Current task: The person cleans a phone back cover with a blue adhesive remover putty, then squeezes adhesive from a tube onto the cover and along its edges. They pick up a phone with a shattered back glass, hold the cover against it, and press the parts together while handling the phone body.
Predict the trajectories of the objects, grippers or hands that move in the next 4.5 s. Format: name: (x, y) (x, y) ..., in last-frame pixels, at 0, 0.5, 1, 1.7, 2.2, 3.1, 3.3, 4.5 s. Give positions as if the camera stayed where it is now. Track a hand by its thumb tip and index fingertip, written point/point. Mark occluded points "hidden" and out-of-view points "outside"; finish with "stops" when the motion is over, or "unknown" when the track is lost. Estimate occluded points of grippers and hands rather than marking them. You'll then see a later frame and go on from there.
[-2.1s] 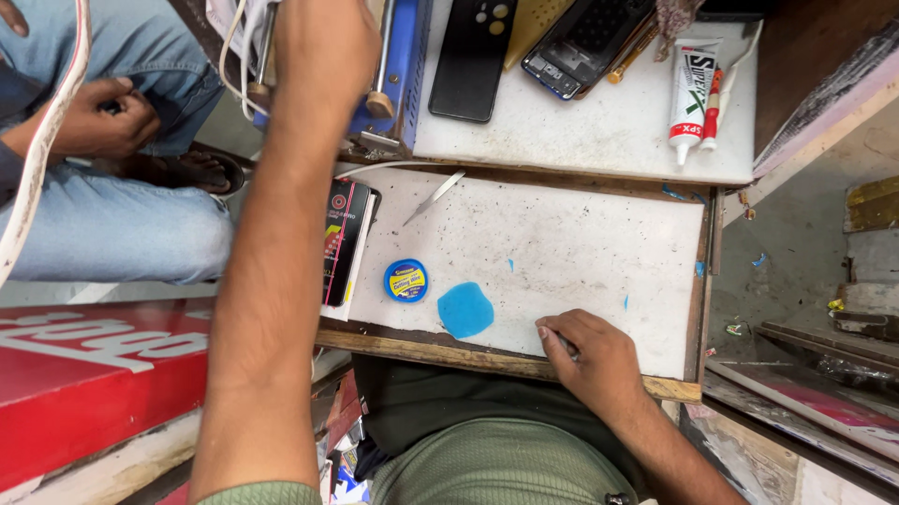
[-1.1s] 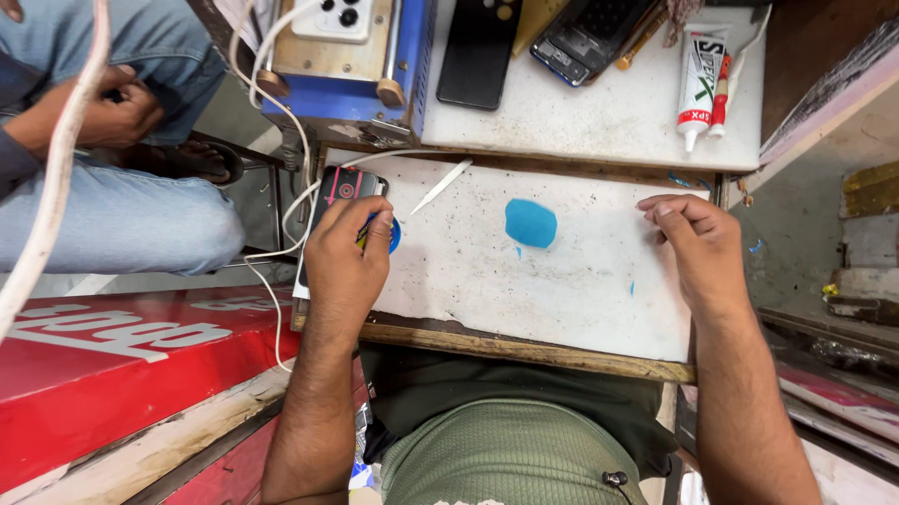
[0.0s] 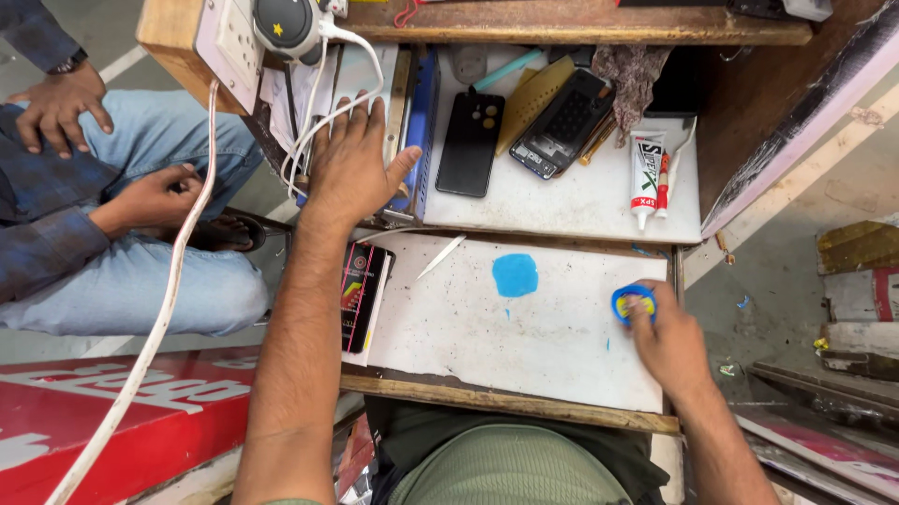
small round blue spool with yellow label: (634, 303) (607, 258) (600, 266) stops
opened phone body with exposed battery: (560, 126) (560, 126) (568, 120) (563, 137) (526, 333) (516, 326) stops
black phone back cover with camera cutout: (569, 114) (569, 114) (574, 111) (565, 130) (530, 315) (472, 263) (464, 266) (464, 266)
white and red Super X adhesive tube: (648, 174) (648, 174) (648, 174) (648, 174) (646, 170) (624, 235) (516, 348) (443, 321)
left hand: (417, 153)/(374, 100) (418, 152)/(373, 102) (563, 172)/(546, 132) (561, 174)/(548, 157) (489, 360)/(490, 327) (457, 300)/(457, 265) (490, 351)/(492, 319) (422, 324)/(433, 311)
right hand: (633, 301)/(641, 289) (624, 273)/(634, 257) (592, 288)/(601, 265) (618, 286)/(620, 273) (619, 222)/(635, 194) (656, 261)/(639, 247) (561, 344)/(545, 330) (577, 314)/(582, 294)

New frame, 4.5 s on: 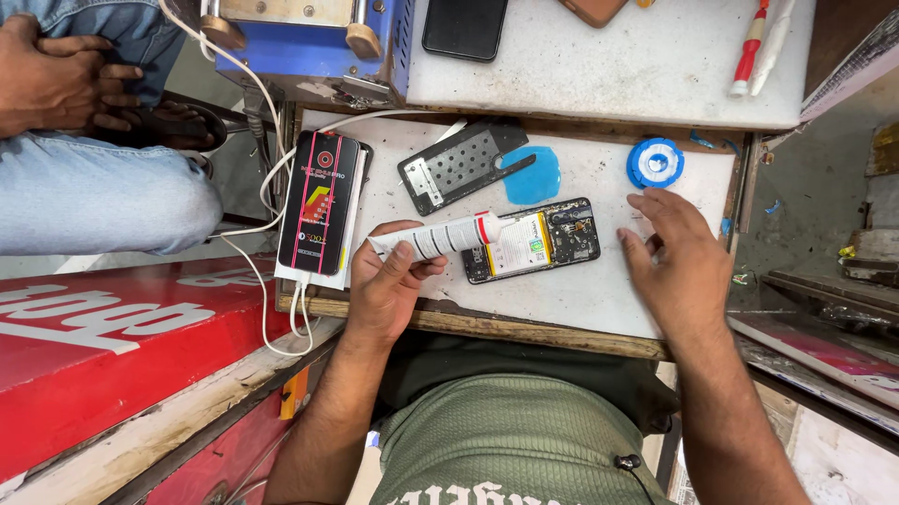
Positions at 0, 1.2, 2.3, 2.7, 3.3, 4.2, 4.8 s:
black phone back cover with camera cutout: (462, 164) (462, 164) (464, 167) (476, 187) (465, 163) (584, 181) (564, 218)
white and red Super X adhesive tube: (435, 237) (493, 273) (409, 193) (410, 195) (409, 195) (556, 266) (546, 294)
left hand: (403, 246)/(419, 227) (473, 300)/(477, 269) (385, 213)/(398, 187) (384, 215)/(396, 187) (393, 224)/(396, 191) (536, 285)/(541, 255) (532, 318)/(538, 283)
right hand: (623, 232)/(634, 203) (614, 226)/(609, 223) (518, 182)/(519, 155) (536, 172)/(538, 177) (507, 188)/(527, 157) (641, 168)/(644, 108) (616, 168)/(611, 157)

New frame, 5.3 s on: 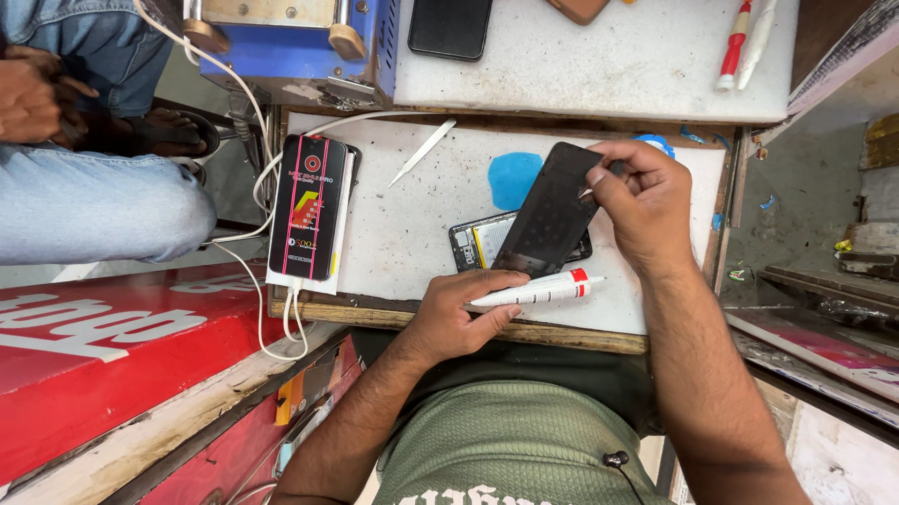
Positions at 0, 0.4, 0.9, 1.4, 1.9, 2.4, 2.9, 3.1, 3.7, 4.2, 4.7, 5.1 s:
black phone back cover with camera cutout: (551, 215) (547, 213) (553, 216) (521, 247) (496, 261) (523, 294) (529, 294) (544, 298) (558, 278) (600, 197) (580, 220) (572, 225)
white and red Super X adhesive tube: (534, 292) (531, 289) (532, 294) (425, 239) (421, 240) (421, 240) (421, 240) (421, 240) (421, 240) (410, 219) (473, 223) (517, 209)
left hand: (517, 314)/(522, 278) (514, 311)/(519, 275) (512, 315)/(516, 283) (448, 272)/(425, 226) (498, 284)/(507, 271) (522, 317)/(526, 305) (526, 316)/(529, 306) (539, 325)/(541, 310) (551, 302)/(547, 269) (404, 253)/(393, 219) (448, 253)/(435, 229) (500, 239)/(491, 199)
right hand: (594, 173)/(591, 155) (597, 166)/(591, 154) (603, 164)/(596, 155) (559, 187)/(547, 186) (648, 195)/(634, 223) (574, 230)/(567, 247) (587, 235)/(572, 236) (604, 227)/(593, 250) (582, 263)/(547, 231) (679, 157)/(605, 119) (643, 168)/(559, 145) (628, 174)/(545, 157)

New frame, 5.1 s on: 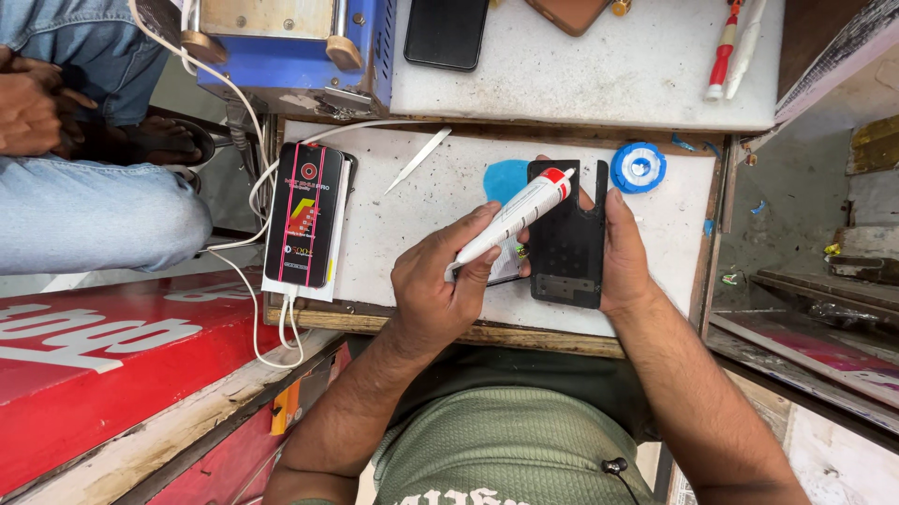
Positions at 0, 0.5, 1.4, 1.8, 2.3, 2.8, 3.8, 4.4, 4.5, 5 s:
black phone back cover with camera cutout: (566, 233) (568, 234) (569, 235) (567, 236) (570, 235) (573, 232) (577, 224) (591, 218) (595, 217) (602, 215)
white and red Super X adhesive tube: (513, 217) (513, 213) (497, 215) (488, 216) (477, 216) (481, 214) (492, 231) (508, 245) (507, 246) (517, 255)
left hand: (496, 248)/(487, 208) (498, 240)/(491, 206) (484, 243)/(472, 211) (476, 241)/(464, 212) (467, 238)/(455, 209) (471, 239)/(457, 210) (481, 252)/(472, 224) (497, 267)/(491, 238) (498, 267)/(490, 238) (499, 276)/(498, 247)
right hand: (620, 183)/(539, 166) (622, 190)/(540, 178) (623, 191)/(538, 190) (623, 192)/(538, 197) (628, 194)/(537, 192) (633, 190)/(543, 185) (642, 185)/(555, 178) (663, 183)/(578, 160) (669, 183)/(582, 160) (680, 184)/(595, 157)

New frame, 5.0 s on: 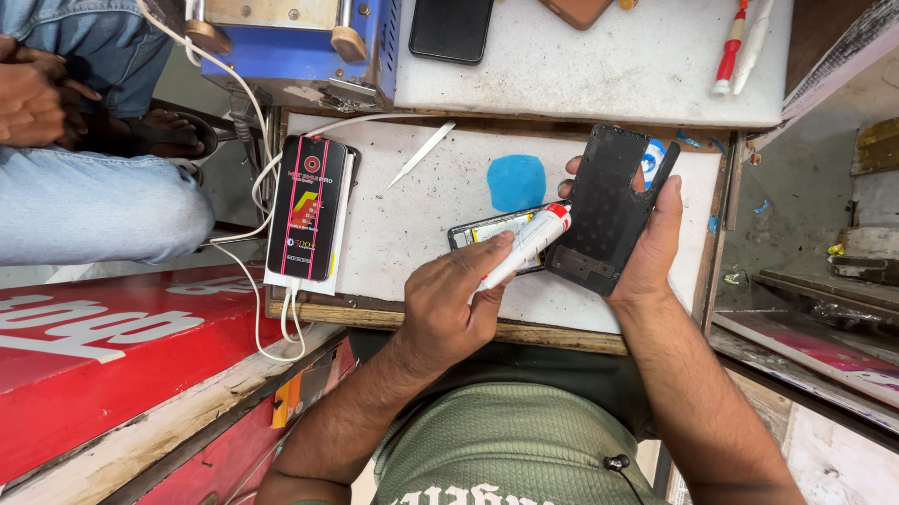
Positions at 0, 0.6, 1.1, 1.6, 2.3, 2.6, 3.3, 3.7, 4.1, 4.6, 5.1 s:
black phone back cover with camera cutout: (608, 209) (621, 206) (627, 202) (627, 203) (630, 202) (630, 201) (625, 201) (626, 201) (627, 202) (622, 203) (613, 210)
white and red Super X adhesive tube: (523, 247) (528, 258) (522, 274) (522, 276) (516, 284) (520, 295) (535, 304) (551, 306) (564, 304) (572, 294) (569, 280)
left hand: (504, 269)/(504, 238) (506, 279)/(509, 252) (503, 292)/(503, 265) (503, 295)/(503, 270) (494, 305)/(498, 280) (499, 314)/(503, 289) (512, 322)/(516, 295) (528, 323)/(534, 298) (542, 321)/(548, 294) (551, 310)/(556, 284) (549, 298)/(551, 271)
right hand: (687, 177)/(602, 150) (701, 176)/(620, 143) (709, 177)/(629, 142) (710, 178)/(633, 142) (713, 178)/(635, 142) (713, 179)/(637, 143) (710, 178)/(636, 141) (711, 176)/(635, 139) (712, 174)/(634, 139) (708, 173)/(629, 140) (691, 176)/(607, 150)

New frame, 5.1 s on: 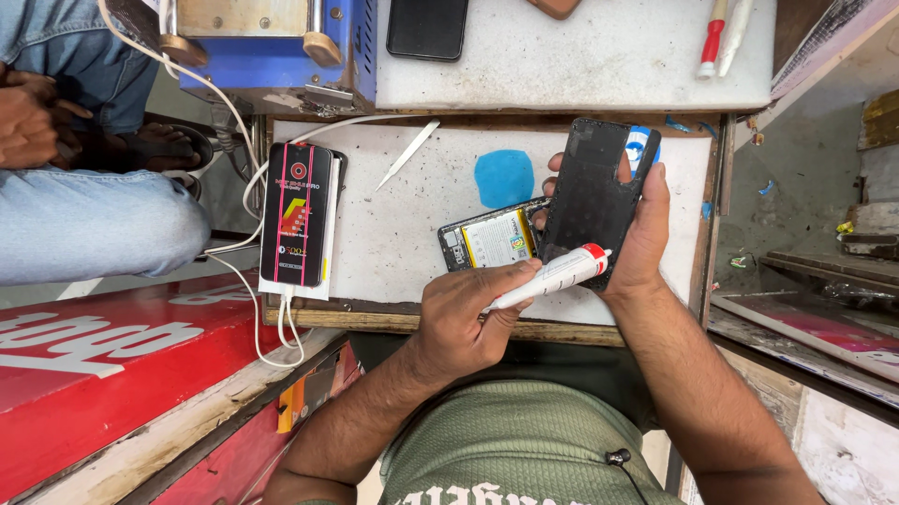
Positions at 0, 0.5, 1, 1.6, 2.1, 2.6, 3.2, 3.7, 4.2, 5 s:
black phone back cover with camera cutout: (594, 203) (580, 212) (569, 217) (565, 223) stops
white and red Super X adhesive tube: (548, 278) (546, 257) (542, 243) (535, 221) (529, 199) (528, 208) (527, 202) (525, 243) (525, 248) (505, 233)
left hand: (529, 296)/(529, 269) (526, 275)/(524, 250) (523, 264)/(520, 236) (517, 242)/(514, 213) (510, 220)/(504, 189) (511, 229)/(507, 198) (504, 225)/(500, 191) (505, 264)/(503, 233) (506, 266)/(503, 238) (489, 256)/(481, 227)
right hand: (669, 165)/(585, 142) (642, 163)/(563, 154) (628, 167)/(551, 160) (619, 174)/(540, 175) (609, 175)/(541, 184) (619, 172)/(540, 181) (615, 181)/(548, 184) (621, 178)/(542, 165) stops

